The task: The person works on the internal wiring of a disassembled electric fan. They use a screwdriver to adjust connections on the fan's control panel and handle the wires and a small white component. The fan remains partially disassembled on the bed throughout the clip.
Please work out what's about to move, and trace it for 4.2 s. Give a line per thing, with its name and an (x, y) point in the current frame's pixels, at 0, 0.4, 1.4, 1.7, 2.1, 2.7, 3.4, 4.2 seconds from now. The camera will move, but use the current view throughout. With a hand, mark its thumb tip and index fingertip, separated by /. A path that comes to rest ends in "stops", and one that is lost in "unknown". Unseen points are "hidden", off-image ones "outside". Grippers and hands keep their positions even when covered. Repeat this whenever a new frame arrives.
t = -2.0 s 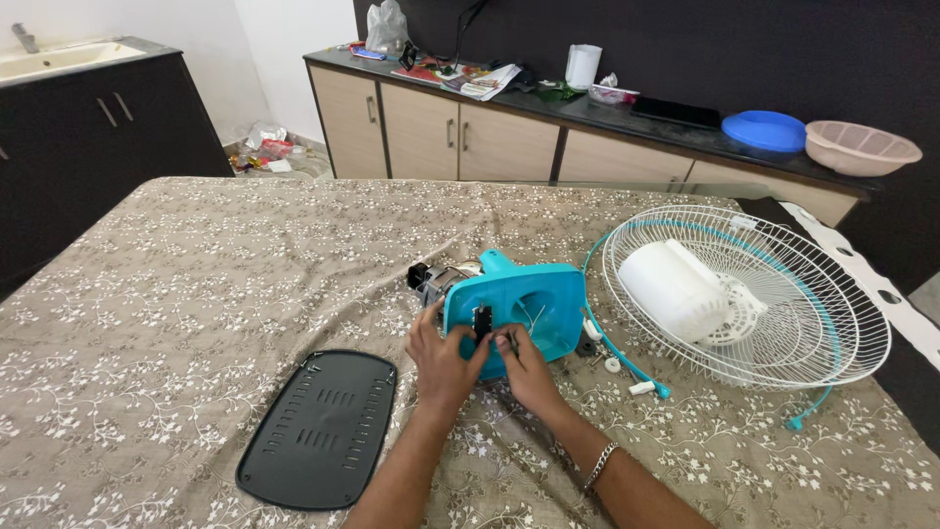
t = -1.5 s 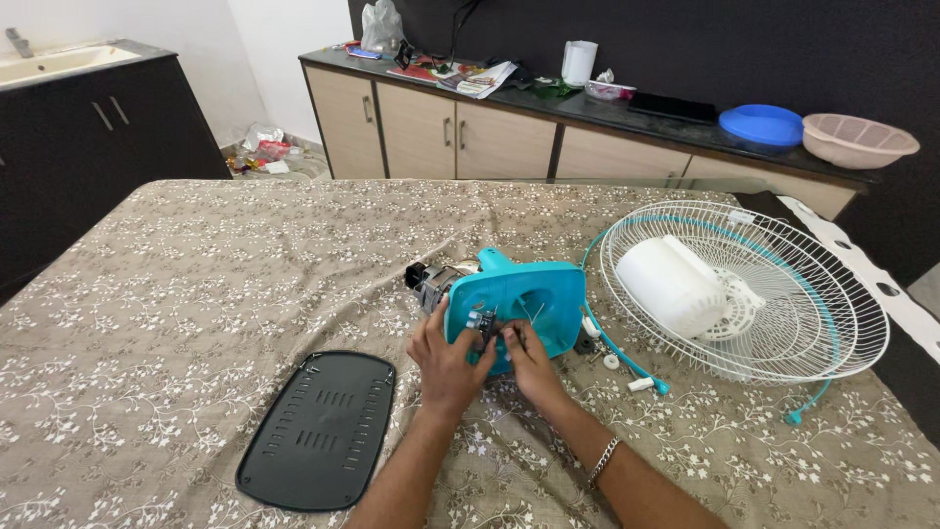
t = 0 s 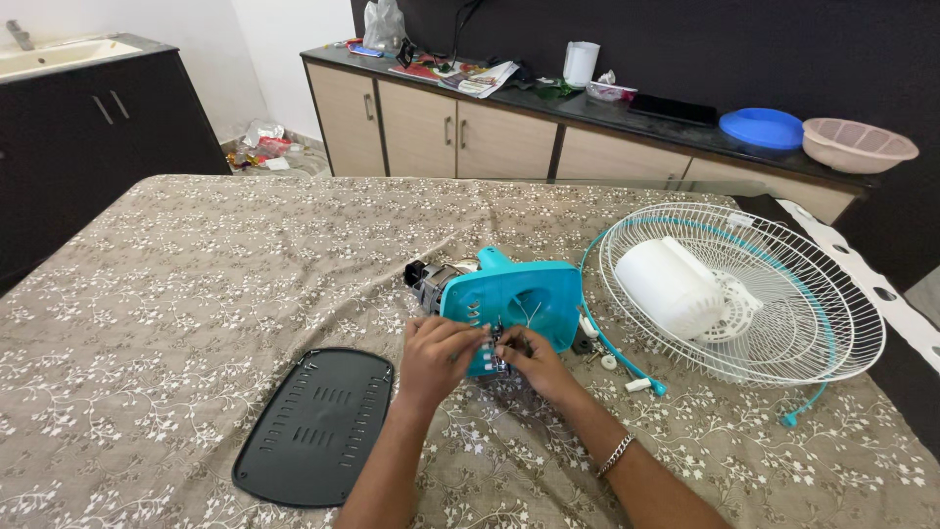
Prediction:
teal plastic fan base: (513, 310) (513, 310) (513, 310) (517, 318) (510, 314) (496, 313) (489, 320) (489, 320)
black switch panel with white buttons: (495, 353) (498, 350) (523, 342) (592, 358) hidden hidden (635, 397) (635, 397)
green-handled screwdriver: (519, 348) hidden hidden hidden (624, 390) (615, 404) (578, 369) hidden
white capacitor with wires: hidden hidden (514, 355) (514, 355) (514, 355) (514, 355) (489, 353) (512, 368)
left hand: (481, 340)/(484, 330) (380, 361)/(378, 353) (406, 331)/(399, 318) (448, 323)/(419, 308) (473, 336)/(443, 318) (442, 332)/(427, 320) (489, 361)/(480, 340) (521, 382)/(509, 360)
right hand: (498, 349)/(500, 349) (502, 350)/(506, 346) (528, 356)/(530, 320) (581, 379)/(590, 345) (614, 403)/(629, 396) (604, 404)/(607, 395) (570, 403)/(571, 372) (512, 333)/(504, 350)

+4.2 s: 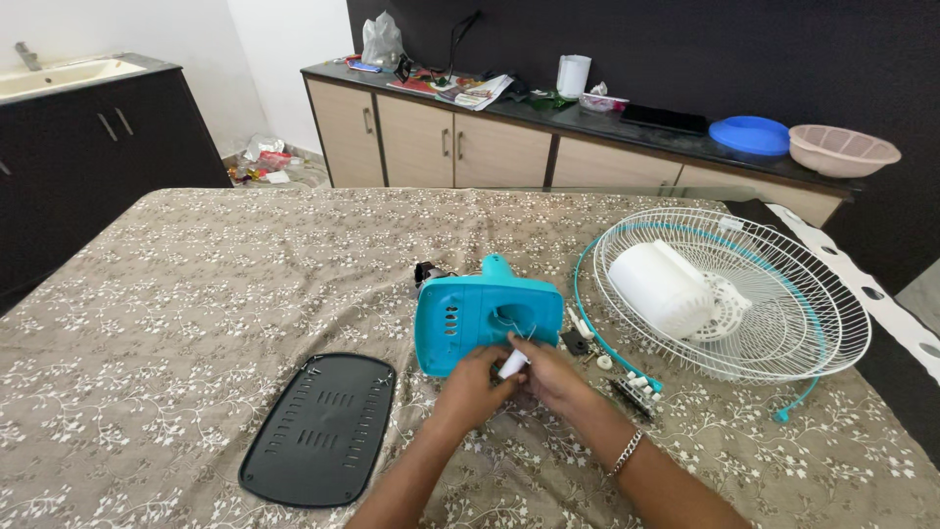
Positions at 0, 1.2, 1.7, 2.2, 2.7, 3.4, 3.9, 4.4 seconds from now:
teal plastic fan base: (488, 322) (488, 322) (488, 322) (488, 322) (491, 326) (470, 315) (470, 315) (478, 347)
white capacitor with wires: (513, 364) (527, 378) (525, 378) (525, 380) (522, 381) (532, 378) (537, 408) (542, 440)
left hand: (522, 380)/(509, 359) (426, 292)/(420, 273) (426, 298)/(416, 265) (398, 270)/(383, 260) (461, 330)/(420, 285) (427, 319)/(408, 300) (400, 299)/(377, 263) (441, 321)/(436, 281)
right hand: (512, 333)/(504, 351) (526, 336)/(514, 345) (521, 339)/(506, 344) (518, 340)/(506, 348) (523, 340)/(510, 343) (534, 335)/(522, 345) (487, 371)/(504, 347) (532, 336)/(537, 320)

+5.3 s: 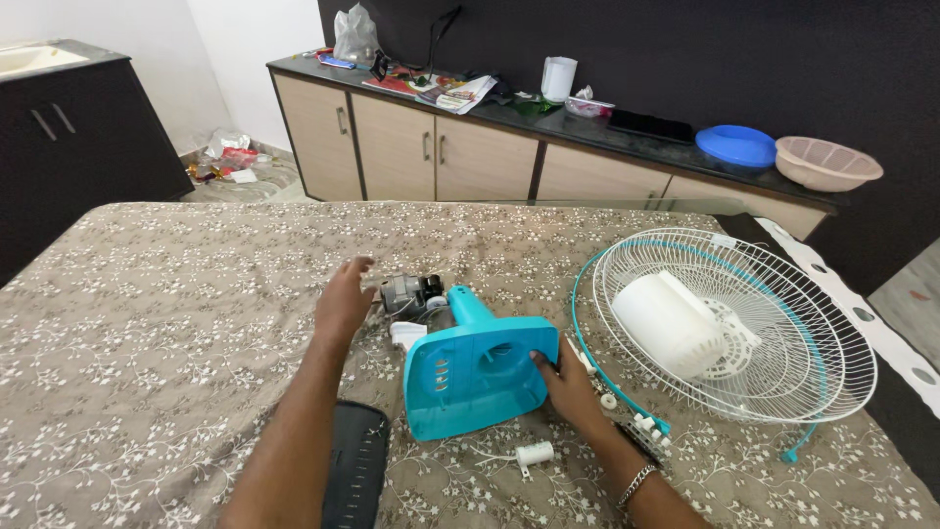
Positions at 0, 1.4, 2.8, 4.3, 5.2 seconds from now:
teal plastic fan base: (480, 375) (465, 338) stops
white capacitor with wires: (535, 454) (523, 393) (509, 411) (491, 429) (490, 429)
left hand: (375, 287)/(369, 262) (514, 332)/(516, 320) (510, 371)/(503, 372) (511, 396)/(496, 387) (514, 391)/(489, 380)
right hand: (534, 354)/(538, 341) (523, 401)/(518, 381) (555, 387)/(561, 378) (527, 395)/(519, 376) (531, 390)/(530, 380)

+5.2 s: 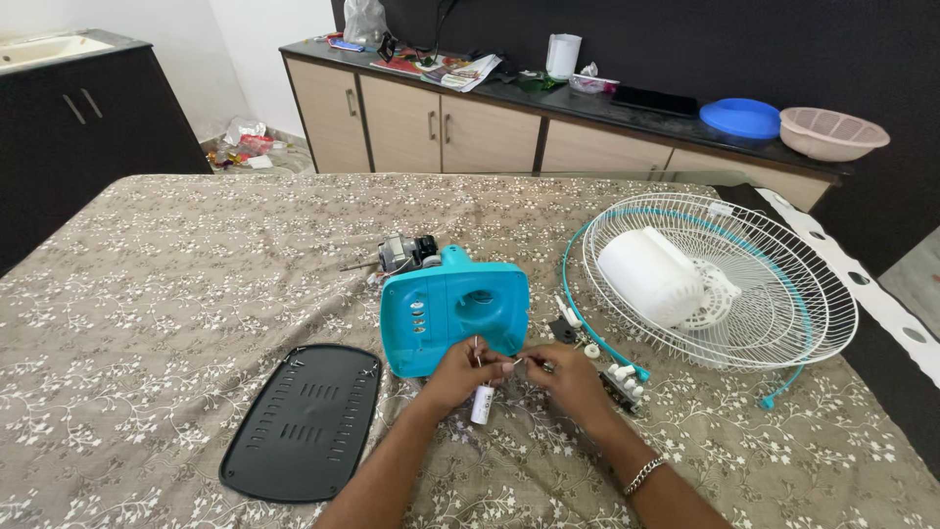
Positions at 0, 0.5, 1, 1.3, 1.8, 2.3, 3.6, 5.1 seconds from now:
white capacitor with wires: (482, 406) (494, 399) (517, 379) hidden hidden hidden (522, 400) hidden
left hand: (505, 368)/(481, 357) (503, 355)/(486, 349) (513, 361)/(489, 337) (513, 368)/(498, 367) (502, 360)/(508, 335) (502, 364)/(506, 355) (502, 355)/(496, 332) (507, 359)/(509, 351)
right hand: (522, 367)/(521, 357) (518, 357)/(507, 353) (535, 345)/(522, 347) (532, 352)/(530, 338) (517, 363)/(512, 355) (514, 366)/(509, 362) (523, 353)/(517, 352) (534, 350)/(529, 342)

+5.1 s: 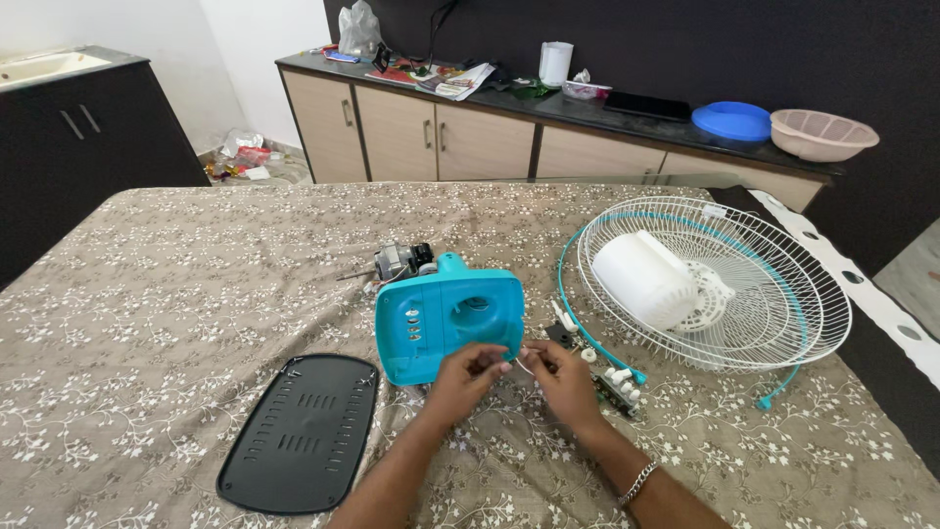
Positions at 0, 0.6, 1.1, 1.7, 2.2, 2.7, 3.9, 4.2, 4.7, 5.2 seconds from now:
green-handled screwdriver: (593, 394) (593, 394) (593, 394) (575, 386) (562, 379) (561, 358) (544, 343) (541, 340) (536, 347) (535, 348)
white capacitor with wires: hidden (508, 397) (508, 380) (502, 389) (485, 380) hidden hidden hidden hidden hidden
left hand: (502, 365)/(504, 358) (478, 344)/(484, 344) (507, 376)/(499, 372) (512, 369)/(506, 346) (507, 377)/(506, 362) (520, 397)/(517, 382) (514, 406)/(511, 395) (513, 401)/(512, 393) stops
right hand: (529, 355)/(524, 348) (520, 362)/(519, 345) (529, 351)/(515, 349) (538, 345)/(529, 337) (556, 392)/(559, 374) (547, 366)/(552, 341) (534, 347)/(530, 343) (533, 348)/(527, 349) (527, 357)/(520, 359) (527, 357)/(521, 360)

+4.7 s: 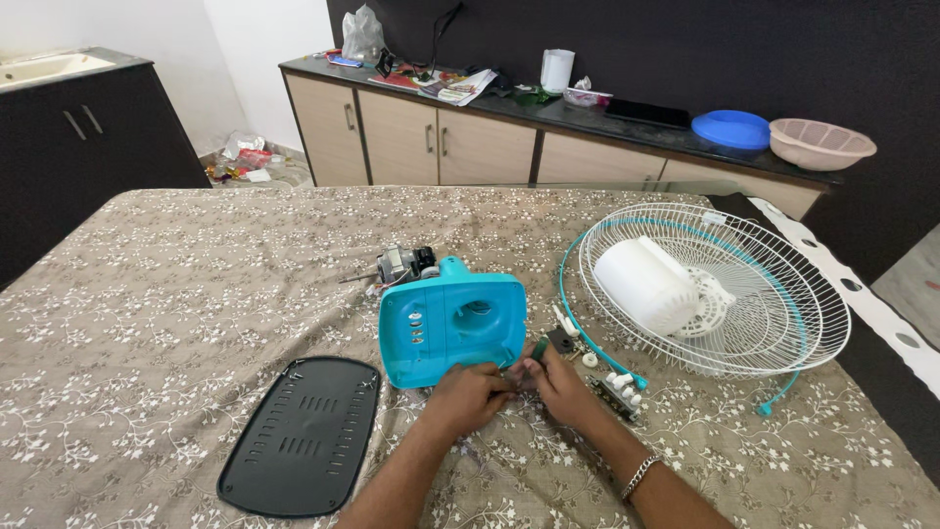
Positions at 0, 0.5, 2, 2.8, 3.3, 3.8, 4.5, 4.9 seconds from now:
left hand: (510, 400)/(513, 391) (508, 400)/(511, 391) (507, 401)/(512, 393) (505, 398)/(511, 392) (506, 398)/(511, 390) (511, 414)/(507, 403) (490, 351)/(486, 334) (499, 362)/(502, 360)
right hand: (528, 361)/(521, 363) (528, 361)/(522, 364) (539, 355)/(531, 356) (528, 365)/(526, 367) (539, 356)/(533, 348) (545, 371)/(545, 361) (515, 388)/(522, 371) (507, 373)/(516, 354)

